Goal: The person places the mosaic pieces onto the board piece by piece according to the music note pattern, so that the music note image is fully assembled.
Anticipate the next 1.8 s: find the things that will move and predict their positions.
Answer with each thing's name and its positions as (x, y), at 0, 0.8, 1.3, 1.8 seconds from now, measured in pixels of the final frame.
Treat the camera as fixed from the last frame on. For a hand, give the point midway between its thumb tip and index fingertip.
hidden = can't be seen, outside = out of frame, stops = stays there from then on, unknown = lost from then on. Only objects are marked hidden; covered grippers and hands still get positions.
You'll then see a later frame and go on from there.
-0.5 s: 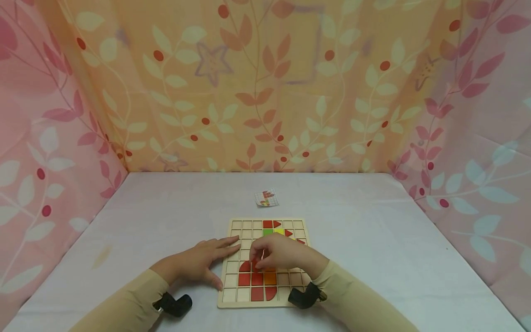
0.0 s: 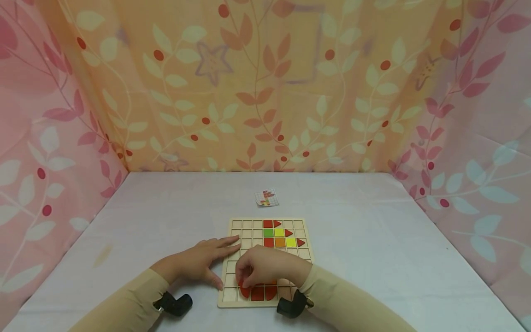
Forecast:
right hand: (239, 288) (236, 295) (240, 297) (243, 299)

